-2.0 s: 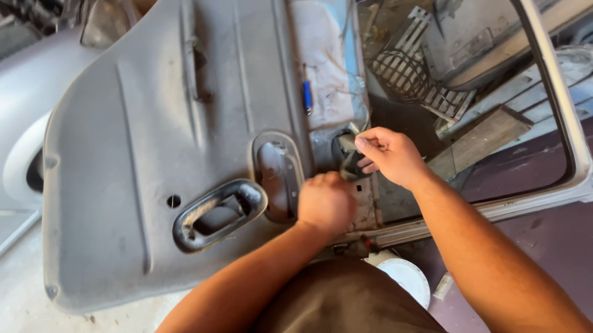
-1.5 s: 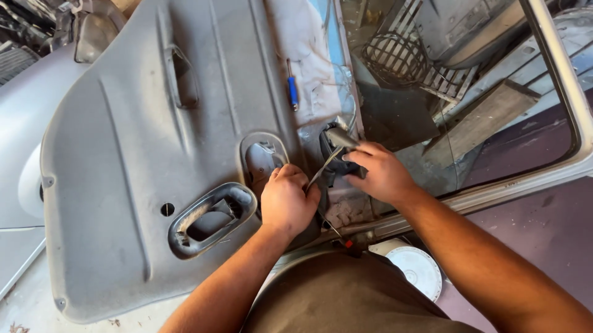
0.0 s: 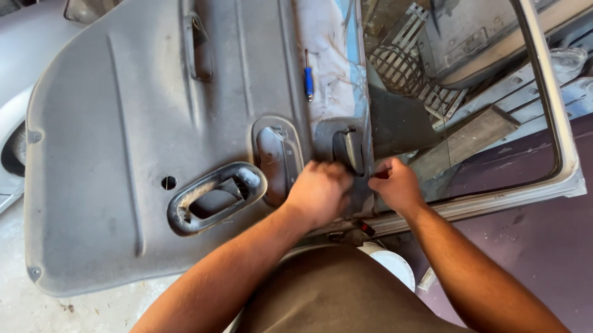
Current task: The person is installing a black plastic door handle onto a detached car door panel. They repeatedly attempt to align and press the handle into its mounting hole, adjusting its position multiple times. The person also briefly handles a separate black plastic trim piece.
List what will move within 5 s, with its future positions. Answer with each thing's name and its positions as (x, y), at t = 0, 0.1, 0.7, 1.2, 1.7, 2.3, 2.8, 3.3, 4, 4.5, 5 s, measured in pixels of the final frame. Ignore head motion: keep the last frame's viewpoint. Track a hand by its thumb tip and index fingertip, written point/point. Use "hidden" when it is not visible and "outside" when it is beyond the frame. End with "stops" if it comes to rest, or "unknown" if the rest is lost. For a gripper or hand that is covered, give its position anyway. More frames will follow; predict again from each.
black plastic door handle: (348, 151) (354, 151) (345, 162) (345, 161) (339, 160) (327, 156) (328, 155) (325, 154) (332, 156) (346, 151) (371, 146)
translucent plastic door liner sheet: (338, 106) (341, 108) (337, 109) (336, 108) (333, 108) (330, 103) (327, 100) (322, 97) (331, 98) stops
left hand: (347, 203)/(340, 190) (343, 175)/(356, 150) (338, 161)/(355, 143) (340, 155)/(353, 147) (332, 163)/(351, 148) (328, 161)/(349, 151) (331, 159)/(349, 146) (327, 164)/(344, 152) (333, 165)/(338, 120) (249, 208)/(231, 165) (163, 250)/(145, 219)
right hand: (371, 181)/(378, 172) (370, 177)/(376, 166) (364, 184)/(371, 174) (363, 186)/(373, 181) (358, 173)/(365, 163) (363, 166)/(364, 165) (360, 167)/(367, 162) (347, 163)/(350, 153) (350, 177)/(346, 138) (349, 176)/(346, 130) (360, 176)/(354, 128)

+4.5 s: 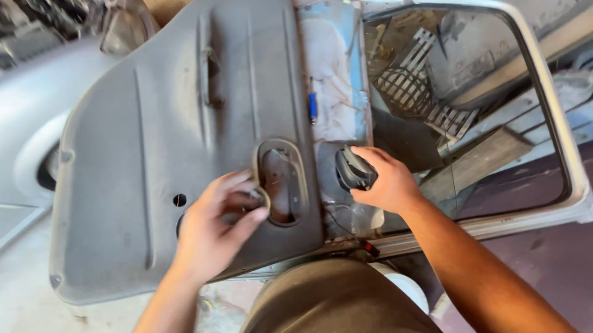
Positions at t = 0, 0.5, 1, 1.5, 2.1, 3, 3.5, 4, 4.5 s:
black plastic door handle: (354, 170) (357, 168) (371, 149) (376, 133) (368, 125) (333, 113) (336, 109) (346, 101) (347, 105)
left hand: (261, 217)/(247, 176) (176, 255)/(162, 225) (195, 244)/(187, 229) (206, 280)/(201, 276) (236, 314)/(233, 311) (366, 190)/(352, 153) (359, 193)/(351, 174) (348, 195)/(342, 179) (345, 184)/(342, 174)
right hand: (357, 194)/(354, 149) (367, 193)/(362, 148) (381, 173)/(371, 132) (389, 158)/(372, 118) (382, 148)/(364, 107) (346, 136)/(340, 95) (353, 130)/(337, 93) (365, 123)/(346, 86) (366, 127)/(347, 87)

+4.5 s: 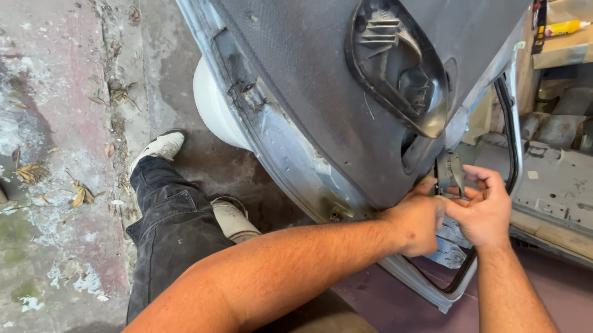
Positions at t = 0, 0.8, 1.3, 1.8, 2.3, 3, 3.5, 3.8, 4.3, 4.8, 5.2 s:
black plastic door handle: (449, 175) (465, 191) (434, 186) (421, 184) (414, 185) (391, 185) (384, 177) (388, 181) (387, 181) (389, 174) (383, 178)
left hand: (421, 238)/(432, 231) (411, 264)/(414, 254) (394, 250)/(401, 225) (370, 242)/(375, 227) (334, 254)/(357, 223) (381, 249)/(388, 241) (334, 248)/(388, 207) (336, 245)/(381, 205) (337, 247)/(372, 208) stops
right hand: (444, 204)/(469, 170) (450, 219)/(481, 191) (417, 212)/(454, 184) (403, 202)/(434, 178) (404, 199)/(421, 179) (373, 205)/(400, 180) (384, 183)/(386, 169) (387, 187)/(391, 172) (386, 185)/(390, 174) (388, 177)/(393, 167) (382, 183)/(386, 172)

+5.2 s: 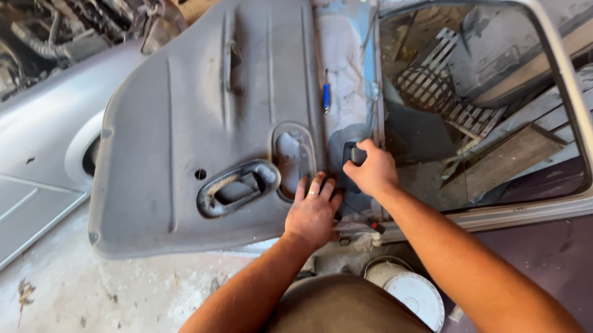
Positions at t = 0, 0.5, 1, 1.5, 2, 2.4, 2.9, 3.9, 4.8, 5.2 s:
left hand: (334, 239)/(336, 195) (333, 238)/(335, 194) (333, 242)/(335, 195) (340, 238)/(334, 188) (342, 172)/(341, 175) (347, 172)/(345, 176) (343, 171)/(341, 176) (339, 175)/(336, 180) (334, 174)/(336, 178) (331, 174)/(334, 177)

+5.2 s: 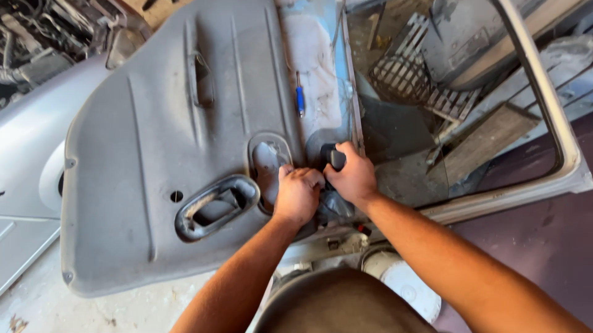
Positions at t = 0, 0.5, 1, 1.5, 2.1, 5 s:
black plastic door handle: (334, 160) (335, 159) (346, 158) (331, 148) (317, 139) (289, 154)
translucent plastic door liner sheet: (327, 113) (327, 113) (327, 113) (338, 110) (334, 105) (285, 96)
left hand: (319, 184)/(322, 187) (321, 184)/(323, 186) (346, 173)/(350, 150) (333, 154)/(328, 140) (319, 148)/(316, 135) (290, 156)/(287, 152)
right hand: (328, 163)/(337, 143) (328, 165)/(338, 146) (356, 189)/(355, 170) (343, 218)/(353, 179) (355, 221)/(353, 194) (329, 258)/(311, 236)

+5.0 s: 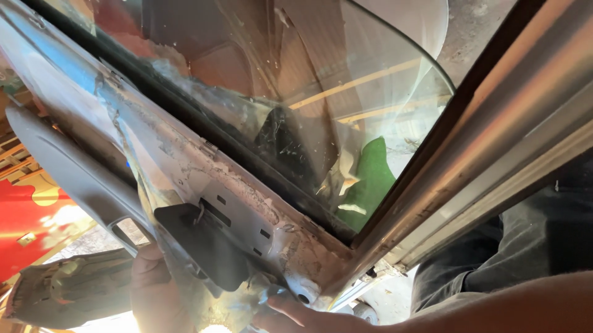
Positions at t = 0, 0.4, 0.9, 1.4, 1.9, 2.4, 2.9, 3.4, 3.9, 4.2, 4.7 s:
black plastic door handle: (176, 254) (194, 250) (211, 213) (216, 207) (216, 217) (259, 218) (269, 231) (270, 236) (267, 241) (277, 229) (278, 222)
translucent plastic door liner sheet: (146, 183) (169, 183) (186, 153) (181, 145) (170, 160) (189, 163) (223, 140) (246, 127) (206, 154) (193, 167) (211, 161)
left hand: (182, 254)/(176, 251) (220, 250)/(188, 232) (242, 216)/(205, 200) (257, 221)/(206, 187) (243, 245)/(208, 190) (259, 240)/(231, 182) (261, 226)/(264, 217) (263, 236)/(255, 200) (264, 258)/(260, 205) (276, 242)/(258, 185) (261, 204)/(246, 174)
right hand: outside/(271, 310) (293, 331)/(268, 305) (288, 311)/(272, 304) (291, 315)/(287, 307) (259, 270)/(241, 255) (252, 274)/(255, 245) (311, 268)/(315, 238) (335, 245)/(330, 229) (288, 272)/(292, 259) (281, 290)/(276, 262) (288, 268)/(238, 218)

